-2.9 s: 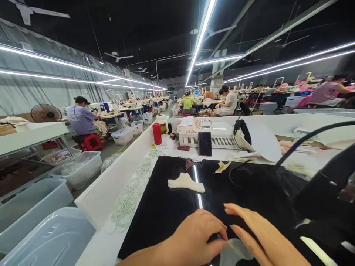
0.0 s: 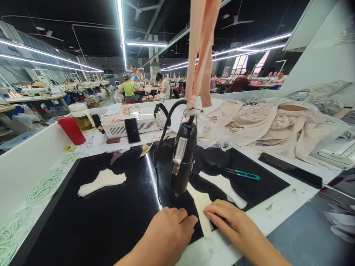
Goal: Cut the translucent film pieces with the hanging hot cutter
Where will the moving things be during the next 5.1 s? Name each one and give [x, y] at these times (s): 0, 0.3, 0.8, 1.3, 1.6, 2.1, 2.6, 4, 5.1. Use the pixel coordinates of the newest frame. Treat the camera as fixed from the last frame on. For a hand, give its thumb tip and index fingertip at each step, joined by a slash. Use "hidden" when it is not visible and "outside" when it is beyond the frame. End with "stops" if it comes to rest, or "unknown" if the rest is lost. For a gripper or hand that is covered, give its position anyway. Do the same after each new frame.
translucent film piece: [202, 205] [201, 202] [214, 161] [184, 240] [164, 236] [141, 236] [132, 235] [144, 221] [134, 218]
translucent film piece: [223, 185] [223, 185] [223, 185] [223, 185] [223, 185] [223, 185] [223, 185] [231, 180] [149, 249]
left hand: [189, 226]/[193, 223] [198, 236]/[199, 219] [199, 234]/[201, 217] [181, 215]/[184, 222] [165, 223]/[165, 222] [141, 218]/[137, 223] [136, 215]/[133, 218] [132, 219]/[140, 209] [146, 244]/[145, 246]
right hand: [207, 212]/[205, 222] [208, 203]/[209, 213] [229, 158]/[220, 162] [198, 225]/[186, 234] [176, 222]/[174, 211] [163, 230]/[163, 236] unknown

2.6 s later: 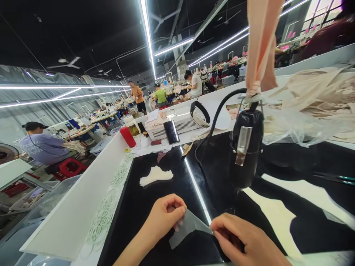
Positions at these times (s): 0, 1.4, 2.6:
translucent film piece: [189, 225] [197, 216] [189, 209]
translucent film piece: [313, 195] [332, 190] [211, 241]
left hand: [189, 208]/[186, 211] [185, 212]/[191, 205] [208, 235]/[205, 239]

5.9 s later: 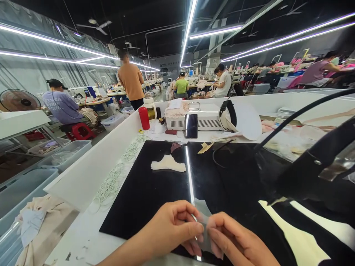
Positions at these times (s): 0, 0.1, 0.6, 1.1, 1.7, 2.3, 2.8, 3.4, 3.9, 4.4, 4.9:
black hot cutter: [319, 164] [319, 164] [319, 164] [319, 164] [319, 164] [319, 164] [319, 164] [319, 164] [319, 164] [308, 162] [247, 163]
translucent film piece: [204, 231] [206, 221] [202, 212] [202, 214] [201, 213] [202, 213] [205, 213] [205, 213] [208, 217] stops
left hand: [210, 227]/[200, 222] [208, 219]/[198, 221] [193, 203]/[195, 205] [192, 207]/[191, 213] [190, 206]/[189, 213] [194, 206]/[196, 212] [206, 220]/[208, 219] [207, 218]/[207, 215] [209, 223]/[206, 218] stops

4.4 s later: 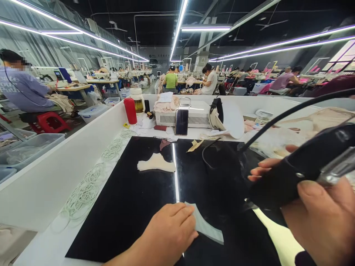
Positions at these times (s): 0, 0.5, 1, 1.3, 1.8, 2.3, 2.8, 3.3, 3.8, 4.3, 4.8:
black hot cutter: [305, 166] [247, 165] [244, 163] [243, 162] [235, 162] [228, 161] [299, 184] [318, 194] [322, 197] [330, 193] [327, 194]
translucent film piece: [200, 221] [200, 221] [200, 220] [199, 220] [199, 221] [199, 221] [197, 218] [198, 218] [195, 212] stops
left hand: [201, 231]/[197, 221] [200, 229]/[195, 221] [199, 229]/[195, 221] [199, 231]/[195, 222] [200, 230]/[195, 219] [200, 229]/[195, 219] [196, 229]/[198, 221] [196, 229]/[197, 219] [217, 251]/[212, 232] [220, 257]/[216, 233] [222, 258]/[217, 234]
right hand: [278, 176]/[280, 154] [221, 173]/[230, 165] [219, 171]/[228, 164] [217, 168]/[227, 162] [211, 167]/[220, 162] [207, 165]/[216, 158] [261, 196]/[263, 173] [273, 205]/[275, 180] [268, 203]/[272, 180] [273, 201]/[275, 180] [269, 200]/[272, 180]

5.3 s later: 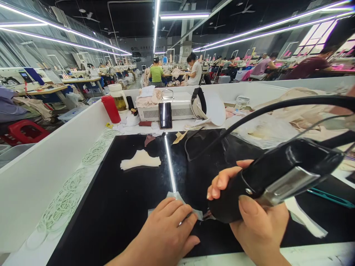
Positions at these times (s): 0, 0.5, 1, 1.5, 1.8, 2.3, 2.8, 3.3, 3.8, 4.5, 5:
black hot cutter: [275, 180] [241, 172] [192, 168] [180, 171] [179, 175] [180, 176] [179, 177] [179, 177] [181, 178] [211, 171] [215, 161]
translucent film piece: [179, 201] [174, 207] [166, 213] [164, 216] [164, 219] [163, 219] [162, 221] [160, 220] [158, 220] [171, 210] [172, 214]
left hand: [202, 238]/[199, 219] [154, 221]/[161, 204] [153, 220]/[153, 219] [153, 219]/[153, 221] [151, 224]/[154, 223] [146, 236]/[153, 226] [147, 237]/[153, 226] [145, 235]/[151, 222] [146, 233]/[151, 219] [151, 231]/[152, 226] [158, 217]/[167, 198]
right hand: [238, 190]/[240, 169] [208, 191]/[214, 160] [163, 186]/[176, 162] [153, 187]/[165, 170] [151, 194]/[166, 169] [153, 194]/[164, 172] [152, 193]/[162, 175] [152, 191]/[163, 171] [153, 192]/[164, 172] [184, 184]/[189, 161] [185, 171]/[199, 153]

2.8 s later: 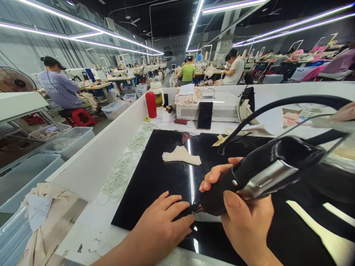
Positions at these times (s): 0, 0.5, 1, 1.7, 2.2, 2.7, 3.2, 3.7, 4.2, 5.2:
black hot cutter: [260, 175] [260, 175] [261, 177] [321, 177] [318, 167] [304, 174] [327, 200] [314, 197] [291, 175] [287, 199]
translucent film piece: [205, 216] [203, 215] [200, 214] [214, 209] [217, 213] [218, 217] [223, 217] [224, 217] [224, 218] [218, 218]
left hand: [191, 226]/[195, 218] [188, 223]/[192, 214] [189, 222]/[193, 211] [192, 222]/[194, 218] [200, 211]/[210, 196] [209, 235]/[221, 203] [211, 241]/[222, 206] [213, 243]/[223, 210] [218, 248]/[226, 208] [219, 257]/[227, 207]
right hand: [221, 184]/[231, 170] [221, 182]/[230, 166] [221, 184]/[230, 167] [271, 183]/[273, 162] [265, 171]/[281, 155] [249, 179]/[265, 160] [285, 193]/[302, 175] [289, 194]/[303, 175] [254, 176]/[271, 159] [260, 196]/[269, 174]

